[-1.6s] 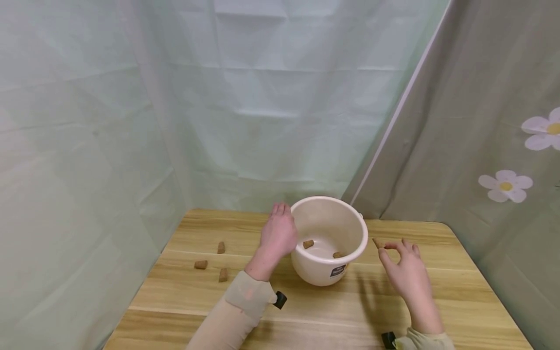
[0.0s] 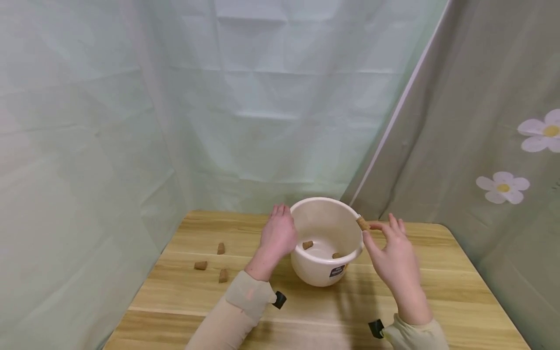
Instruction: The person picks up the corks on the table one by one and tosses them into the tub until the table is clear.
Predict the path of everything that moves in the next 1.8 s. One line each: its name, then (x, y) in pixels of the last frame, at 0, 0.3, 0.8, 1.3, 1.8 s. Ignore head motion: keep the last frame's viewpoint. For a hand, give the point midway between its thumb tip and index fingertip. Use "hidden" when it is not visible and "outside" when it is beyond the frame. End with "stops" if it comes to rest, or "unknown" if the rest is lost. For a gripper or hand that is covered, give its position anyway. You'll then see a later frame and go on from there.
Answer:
brown cork: (362, 224) (354, 226) (347, 226) (341, 226) (337, 229)
right hand: (358, 228) (350, 231) (343, 231) (338, 232) (335, 234)

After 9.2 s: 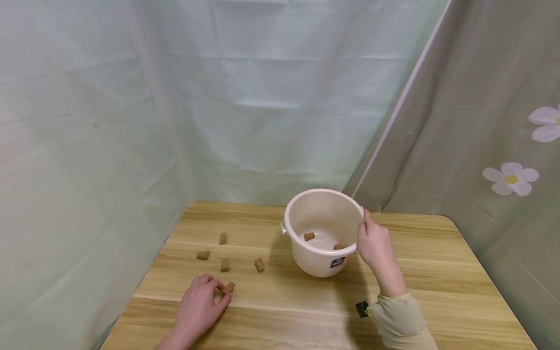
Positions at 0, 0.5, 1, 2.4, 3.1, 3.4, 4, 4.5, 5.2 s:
brown cork: (228, 288) (238, 274) (249, 259) (279, 238) (299, 227) (305, 225) (326, 224) (340, 223) hidden
left hand: (218, 296) (227, 281) (238, 266) (271, 242) (289, 233) (295, 232) (316, 229) (329, 228) (326, 227)

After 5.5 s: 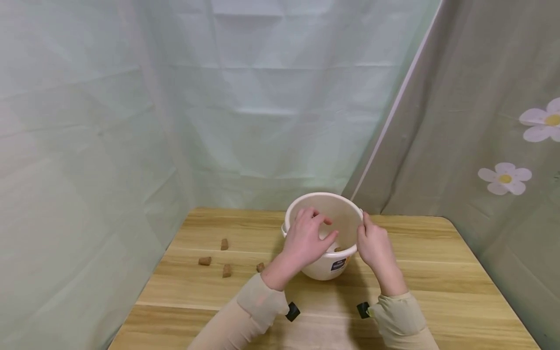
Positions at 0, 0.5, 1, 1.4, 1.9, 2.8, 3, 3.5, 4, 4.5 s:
left hand: (324, 230) (320, 236) (307, 247) (279, 256) (251, 269) (219, 275) stops

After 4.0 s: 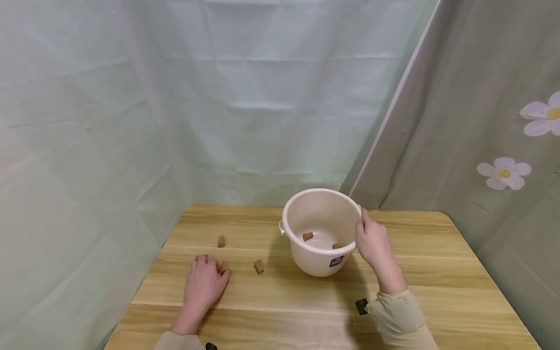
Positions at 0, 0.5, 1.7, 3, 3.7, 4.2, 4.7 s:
brown cork: (223, 267) (224, 267) (227, 263) (240, 249) (255, 238) (268, 231) (284, 226)
left hand: (213, 273) (213, 275) (214, 269) (228, 255) (243, 244) (258, 236) (273, 231)

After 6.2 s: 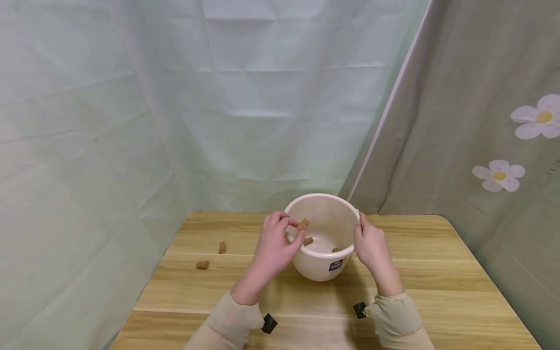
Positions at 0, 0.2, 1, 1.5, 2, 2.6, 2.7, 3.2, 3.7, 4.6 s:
brown cork: (303, 226) (305, 226) (328, 229) (335, 230) hidden hidden hidden hidden hidden hidden
left hand: (292, 231) (294, 233) (316, 235) (323, 235) (325, 234) (323, 232) (322, 233) (311, 237) (283, 238) (226, 261)

